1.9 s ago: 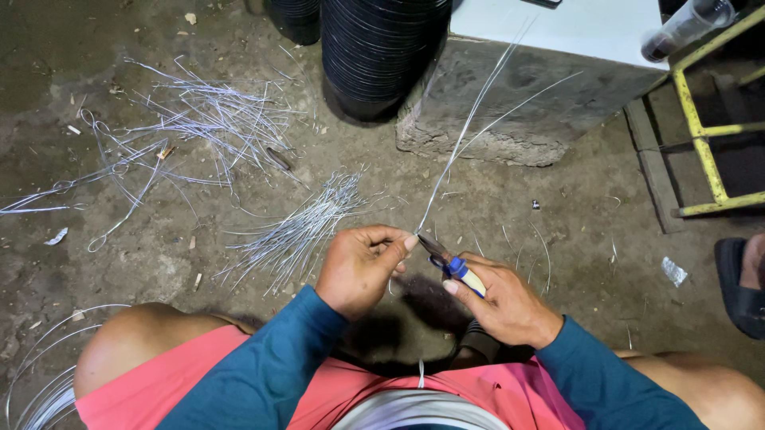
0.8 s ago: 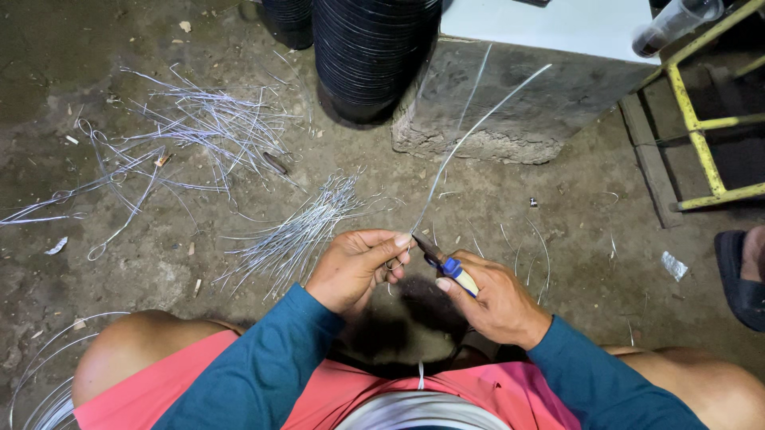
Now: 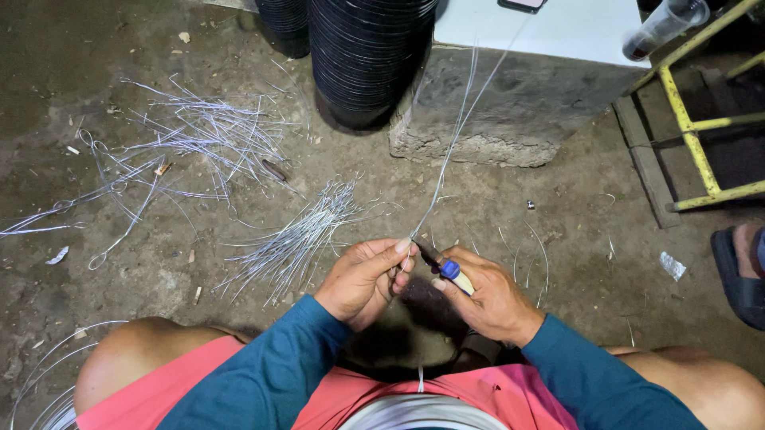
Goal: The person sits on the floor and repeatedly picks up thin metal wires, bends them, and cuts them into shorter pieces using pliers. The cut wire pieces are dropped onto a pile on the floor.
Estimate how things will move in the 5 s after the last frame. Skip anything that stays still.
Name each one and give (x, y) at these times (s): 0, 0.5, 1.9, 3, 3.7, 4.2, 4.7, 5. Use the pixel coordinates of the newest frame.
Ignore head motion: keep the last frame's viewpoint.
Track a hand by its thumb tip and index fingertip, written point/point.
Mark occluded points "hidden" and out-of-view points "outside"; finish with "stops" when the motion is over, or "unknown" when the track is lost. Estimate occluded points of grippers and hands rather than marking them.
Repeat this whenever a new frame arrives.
blue and cream handled pliers: (446, 266) (456, 252) (445, 283) (449, 247) (452, 243) (455, 250) (462, 264) (460, 270)
long looped metal wire: (446, 161) (411, 158) (339, 229) (400, 232) (400, 232) (404, 237) (407, 251) (405, 244)
left hand: (402, 246)/(414, 253) (403, 247)/(416, 249) (272, 165)/(285, 156) (407, 231)/(410, 231) (409, 232)/(416, 234) (409, 238)/(416, 241) (421, 244)/(417, 258) (417, 242)/(413, 253)
right hand: (437, 283)/(437, 272) (443, 276)/(440, 270) (430, 318)/(429, 315) (449, 268)/(450, 255) (450, 266)/(458, 258) (454, 274)/(463, 273) (459, 291)/(466, 309) (458, 288)/(461, 312)

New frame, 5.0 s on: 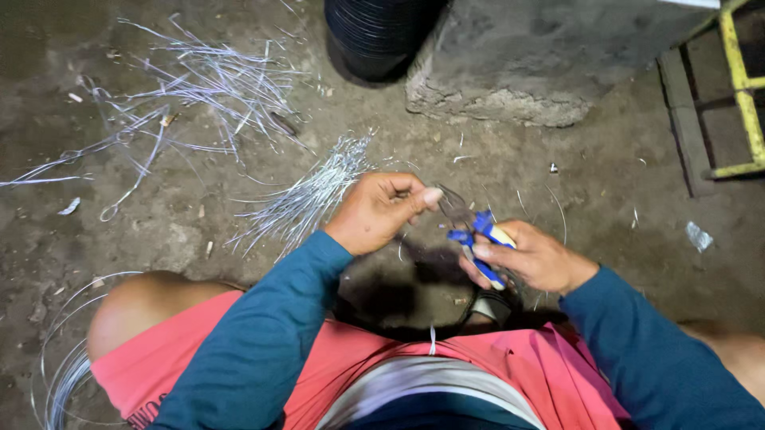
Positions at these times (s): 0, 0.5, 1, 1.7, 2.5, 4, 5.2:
blue and cream handled pliers: (475, 233) (465, 267) (462, 302) stops
long looped metal wire: (421, 201) (336, 108) hidden hidden hidden hidden hidden
long looped metal wire: hidden hidden hidden hidden (365, 113) (359, 120) (507, 163)
short thin wire piece: hidden (453, 210) (453, 210) (451, 186) (492, 121) (445, 246) (556, 130)
left hand: (433, 198)/(428, 211) (320, 133)/(331, 123) (182, 125)/(155, 99) (366, 219)/(362, 223) (376, 114)/(371, 102) (357, 114)/(378, 110) (456, 209)/(475, 219)
right hand: (474, 248)/(476, 272) (468, 281)/(471, 273) (479, 305)/(485, 301) (463, 236)/(457, 226) (532, 147)/(524, 144) (450, 242)/(442, 242) (589, 108)/(582, 107)

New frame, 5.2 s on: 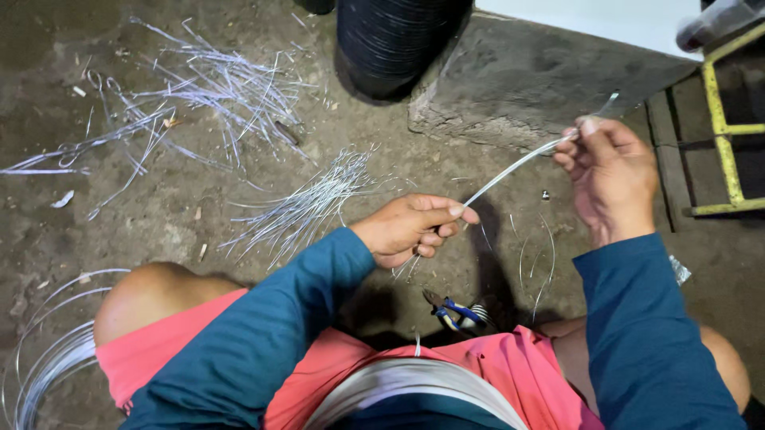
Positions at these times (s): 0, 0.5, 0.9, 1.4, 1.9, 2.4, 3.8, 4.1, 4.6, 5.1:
long looped metal wire: (508, 171) (502, 186) (500, 185) (493, 188) (489, 189) (485, 178) (458, 172) (466, 181) (474, 183) (483, 188)
short thin wire piece: (556, 143) (549, 158) (548, 159) (545, 162) (546, 163) (519, 168) (500, 174) (496, 176) (495, 181) (502, 180)
left hand: (456, 212)/(473, 223) (460, 216)/(479, 225) (459, 218)/(478, 224) (452, 218)/(472, 222) (450, 214)/(467, 222) (434, 206)/(443, 217) (479, 201)/(474, 165) (476, 195)/(474, 181) (477, 200)/(486, 180) (482, 197)/(487, 183)
right hand: (589, 124)/(582, 124) (586, 130)/(610, 96) (587, 134)/(607, 108) (590, 142)/(612, 122) (589, 145)/(602, 129) (590, 139)/(587, 120) (493, 183)/(488, 191) (486, 187)/(482, 194) (488, 186)/(485, 199) (497, 187)/(491, 196)

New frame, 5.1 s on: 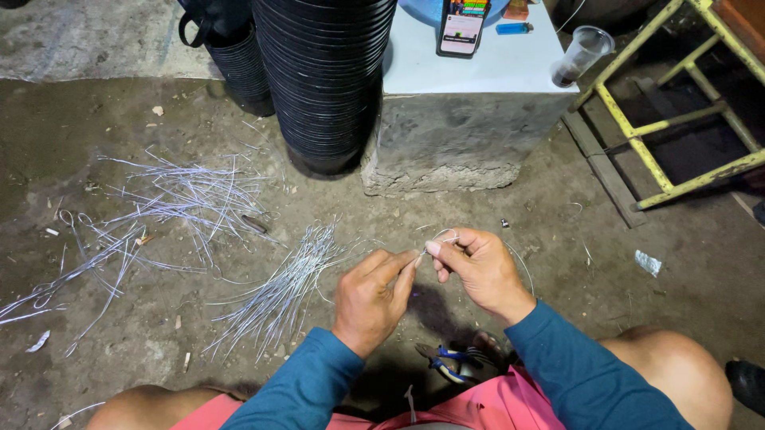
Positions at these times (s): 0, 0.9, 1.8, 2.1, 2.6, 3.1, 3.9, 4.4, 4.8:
long looped metal wire: (416, 254) (416, 257) (396, 259) (408, 275) (403, 267) (410, 281) (402, 269) (399, 273) (393, 269)
short thin wire piece: (430, 244) (430, 249) (409, 269) (411, 269) (415, 269) (420, 275) (412, 275) (408, 275) (409, 281)
left hand: (414, 265)/(413, 253) (413, 265)/(414, 257) (399, 261)/(401, 259) (405, 281)/(408, 274) (399, 271)/(403, 268) (408, 291)/(410, 284) (397, 280)/(398, 271) (391, 278)/(392, 273) (384, 277)/(386, 267)
right hand: (431, 249)/(430, 257) (447, 245)/(434, 250) (416, 281)/(411, 266) (430, 274)/(424, 265) (418, 281)/(412, 277) (430, 268)/(427, 266) (420, 273)/(422, 269) (412, 287)/(410, 292) (410, 282)/(410, 278)

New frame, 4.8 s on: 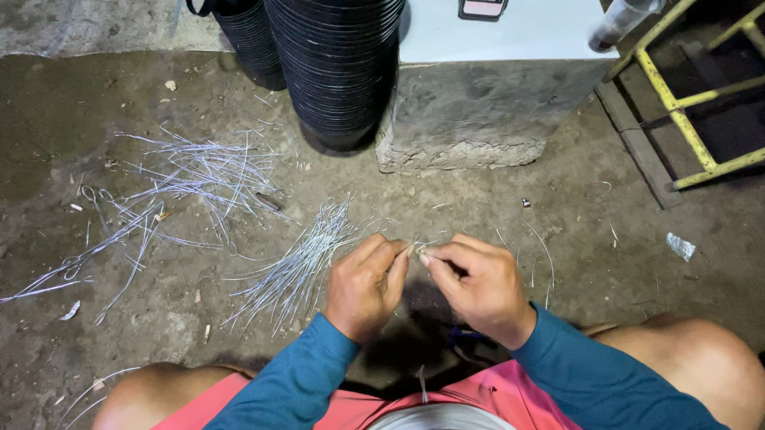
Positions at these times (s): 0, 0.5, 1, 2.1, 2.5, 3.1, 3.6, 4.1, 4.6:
long looped metal wire: (412, 247) (422, 271) (415, 255) (416, 259) (419, 267) (417, 265) (421, 269) (422, 278) (420, 268)
left hand: (404, 255)/(405, 246) (421, 276)/(424, 272) (406, 265)/(409, 255) (416, 262)/(414, 268) (420, 269)/(414, 269) (412, 270)/(410, 267) (417, 278)/(415, 273) (422, 289)/(416, 282) (414, 274)/(415, 274)
right hand: (430, 261)/(430, 257) (439, 259)/(438, 261) (436, 266)/(433, 247) (429, 273)/(435, 252) (437, 275)/(441, 264) (448, 266)/(439, 246) (434, 276)/(436, 264) (441, 284)/(442, 279) (434, 283)/(434, 264)

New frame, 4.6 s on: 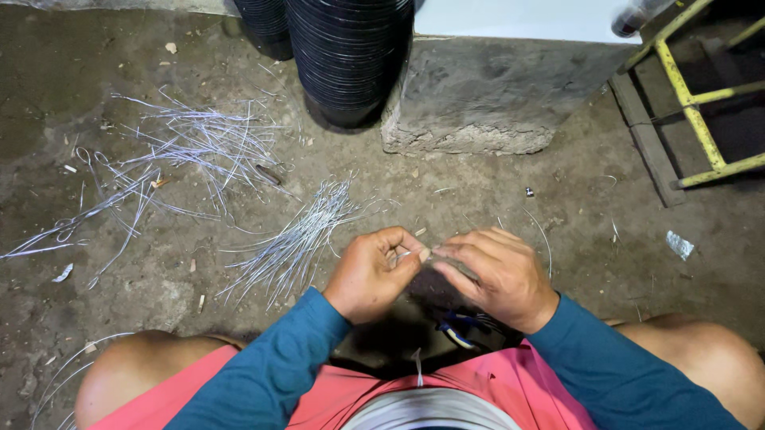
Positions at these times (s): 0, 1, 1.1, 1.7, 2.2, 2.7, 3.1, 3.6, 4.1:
blue and cream handled pliers: (455, 327) (455, 327) (455, 327) (455, 327) (455, 327) (443, 321) (435, 312) (394, 244) (372, 263)
long looped metal wire: (426, 253) (433, 269) (433, 268) (429, 264) (408, 222) (434, 176) (433, 144) (427, 137) (445, 151)
left hand: (418, 259)/(419, 259) (428, 278)/(424, 270) (428, 276)/(424, 268) (415, 265)/(414, 255) (427, 286)/(432, 266) (411, 254)/(405, 242) (391, 239)/(391, 229) (371, 225)/(367, 215) (379, 237)/(374, 231)
right hand: (439, 269)/(441, 249) (448, 263)/(452, 281) (446, 268)/(446, 278) (455, 271)/(457, 268) (419, 265)/(416, 269) (451, 330)/(459, 311) (456, 324)/(460, 317) (431, 258)/(441, 269) (421, 274)/(428, 267)

